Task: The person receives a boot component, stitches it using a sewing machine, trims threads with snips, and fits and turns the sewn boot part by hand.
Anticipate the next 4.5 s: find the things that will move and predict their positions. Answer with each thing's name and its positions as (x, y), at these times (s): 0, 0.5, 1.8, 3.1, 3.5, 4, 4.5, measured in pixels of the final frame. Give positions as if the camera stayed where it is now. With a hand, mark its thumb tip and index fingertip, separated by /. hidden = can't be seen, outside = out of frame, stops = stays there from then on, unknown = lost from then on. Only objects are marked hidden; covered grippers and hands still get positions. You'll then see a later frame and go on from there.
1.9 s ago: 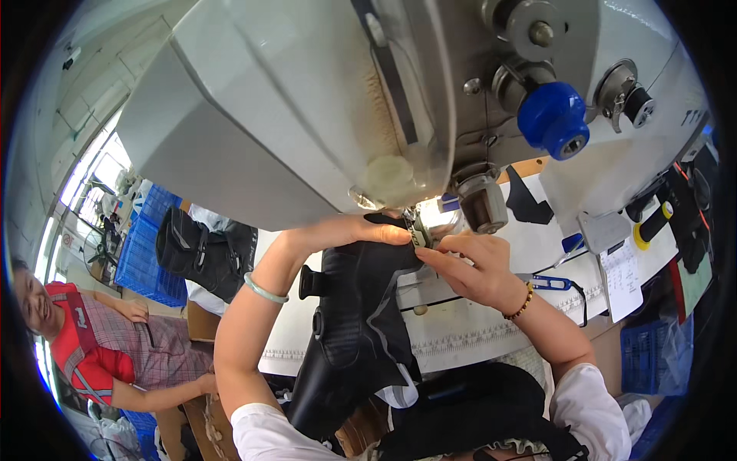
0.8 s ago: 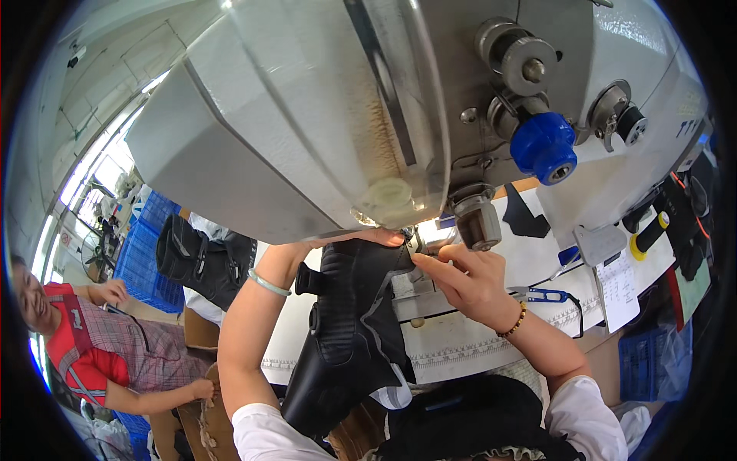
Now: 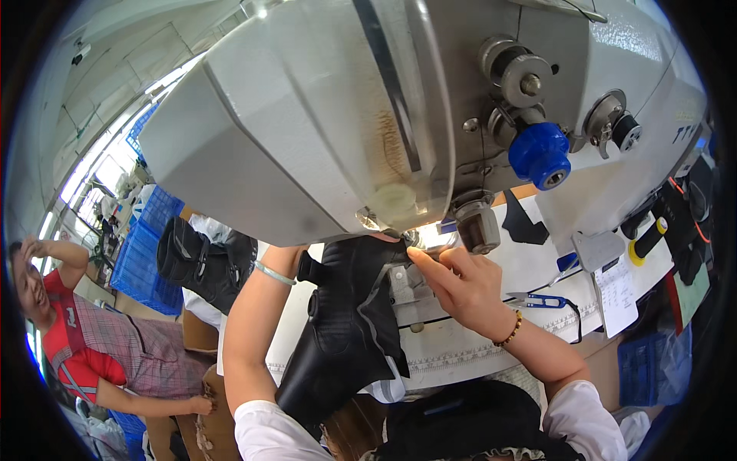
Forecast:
black boot upper with grey-white lining: (343, 326) (343, 321) (395, 351) (404, 346) (401, 339) (411, 332) (433, 330)
left hand: (361, 206)/(351, 178) (366, 203)/(355, 175) (389, 239)/(392, 221) (395, 251)/(396, 235) (388, 244)/(392, 231) (388, 243)/(395, 239) (393, 248)/(392, 236)
right hand: (430, 272)/(415, 254) (430, 275)/(406, 255) (401, 314)/(414, 308) (415, 334)/(434, 331) (412, 326)/(432, 324) (423, 319)/(444, 315) (440, 314)/(463, 310)

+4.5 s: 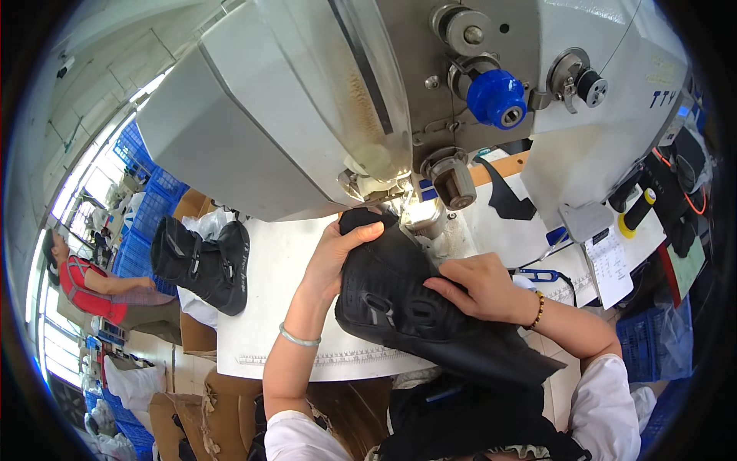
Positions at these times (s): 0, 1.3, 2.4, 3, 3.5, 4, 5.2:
black boot upper with grey-white lining: (426, 305) (461, 283) (431, 289) (391, 298) (391, 296) (389, 294) (396, 292)
left hand: (380, 226)/(380, 216) (391, 234)/(393, 228) (345, 272)/(300, 232) (380, 312)/(303, 261) (366, 304)/(293, 252) (359, 292)/(288, 238) (350, 264)/(298, 224)
right hand: (432, 289)/(454, 284) (462, 256)/(470, 243) (444, 261)/(454, 258) (418, 269)/(425, 270) (413, 269)/(431, 272) (409, 258)/(428, 262) (423, 244)/(437, 259)

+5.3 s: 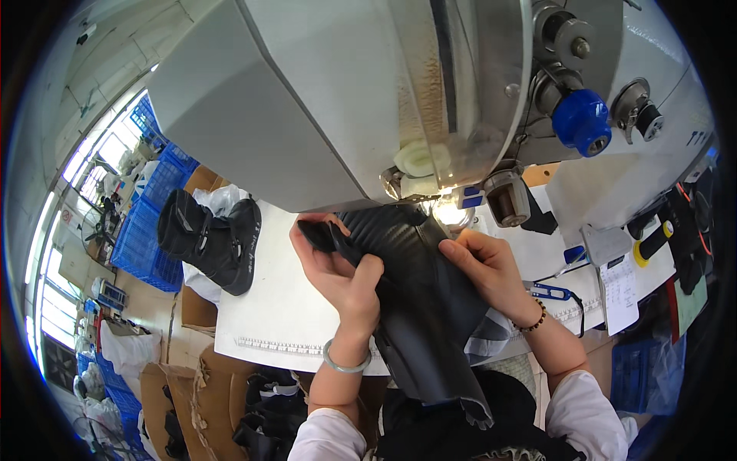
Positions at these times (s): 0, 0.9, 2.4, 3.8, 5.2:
black boot upper with grey-white lining: (412, 294) (402, 297) (371, 283) (346, 272) (330, 242)
left hand: (367, 257)/(318, 211) (340, 219)/(305, 181) (323, 160)/(328, 150) (434, 273)/(434, 233) (402, 251)/(420, 228)
right hand: (445, 246)/(454, 263) (439, 255)/(453, 275) (439, 249)/(443, 269) (441, 179)/(429, 178) (462, 176)/(465, 190)

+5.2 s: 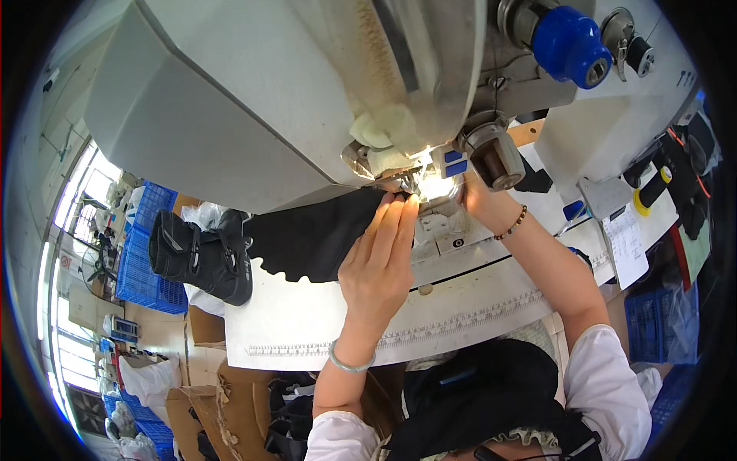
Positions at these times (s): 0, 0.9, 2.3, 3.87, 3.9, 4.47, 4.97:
black boot upper with grey-white lining: (317, 236) (303, 229) (228, 367) (254, 338) (255, 337) (255, 341) (189, 449)
blue thread snips: (553, 251) (553, 251) (553, 251) (323, 254) (323, 253) (430, 279) (440, 270)
left hand: (393, 234)/(408, 206) (391, 233)/(400, 207) (246, 340)/(266, 316) (299, 240)/(292, 244) (299, 239)/(293, 243) (270, 293)/(263, 292) (229, 385)/(237, 381)
right hand: (445, 145)/(449, 159) (449, 142)/(452, 163) (422, 282)/(411, 274) (322, 269)/(337, 257) (321, 269)/(336, 257) (432, 289)/(428, 268) (454, 257)/(447, 253)

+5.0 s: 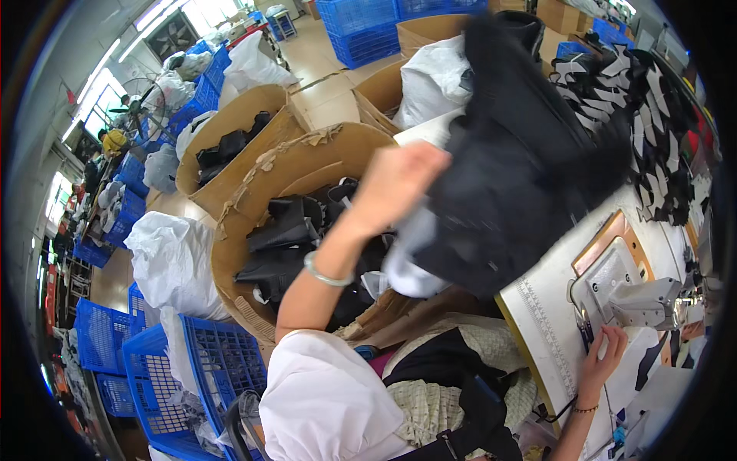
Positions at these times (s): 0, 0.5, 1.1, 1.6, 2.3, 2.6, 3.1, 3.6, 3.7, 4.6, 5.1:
black boot upper with grey-white lining: (512, 173) (275, 248) (284, 273) (284, 273) hidden hidden hidden hidden hidden hidden hidden
black boot upper with grey-white lining: hidden hidden (290, 226) (296, 200) (565, 203) (577, 216) (576, 245) (572, 248) (578, 248) (502, 216) (526, 231)
blue thread snips: (584, 326) (586, 326) (591, 334) (603, 380) (604, 405) stops
left hand: (433, 159)/(430, 163) (321, 191)/(317, 189) (331, 253)/(323, 250) (257, 189)/(250, 196) (559, 142)/(517, 138) (544, 84)/(570, 101) (597, 220)/(608, 188) (539, 285)/(547, 280) (554, 303)/(561, 268) (422, 225)/(447, 205) (427, 223)/(460, 203)
right hand: (602, 336)/(606, 329) (599, 334)/(601, 328) (597, 338)/(602, 329) (601, 400)/(610, 389) (557, 309)/(568, 267) (593, 287)/(602, 245) (607, 271)/(610, 253) (601, 273)/(606, 268) (588, 266)/(591, 266) (563, 304)/(563, 285) (586, 258)/(597, 240)

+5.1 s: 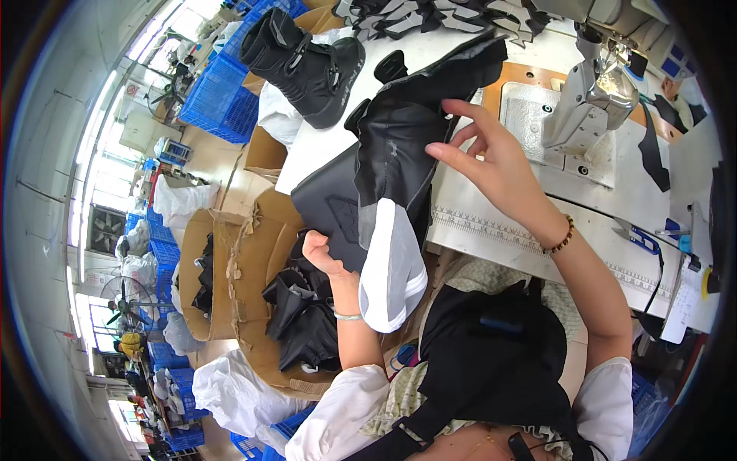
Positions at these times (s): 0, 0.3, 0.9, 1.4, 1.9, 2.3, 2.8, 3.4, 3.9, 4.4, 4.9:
black boot upper with grey-white lining: (386, 179) (398, 185) (421, 163) (418, 167) (368, 168) (383, 160) (399, 152) (416, 141) (416, 146) (437, 157) (427, 138)
left hand: (324, 238)/(338, 201) (331, 241)/(340, 199) (398, 236)/(393, 179) (394, 221)/(389, 192) (308, 234)/(315, 211) (300, 216)/(316, 193) (288, 190)/(319, 161) (344, 176)/(336, 156) (339, 169)/(336, 154) (359, 161)/(325, 133) (428, 244)/(424, 198)
right hand: (438, 156)/(450, 123) (428, 163)/(453, 119) (464, 165)/(477, 151) (496, 150)/(494, 151) (437, 204)/(421, 169) (462, 167)/(466, 132) (450, 160)/(463, 146) (451, 191)/(458, 168) (443, 245)/(443, 210) (448, 207)/(446, 183) (456, 196)/(453, 177)

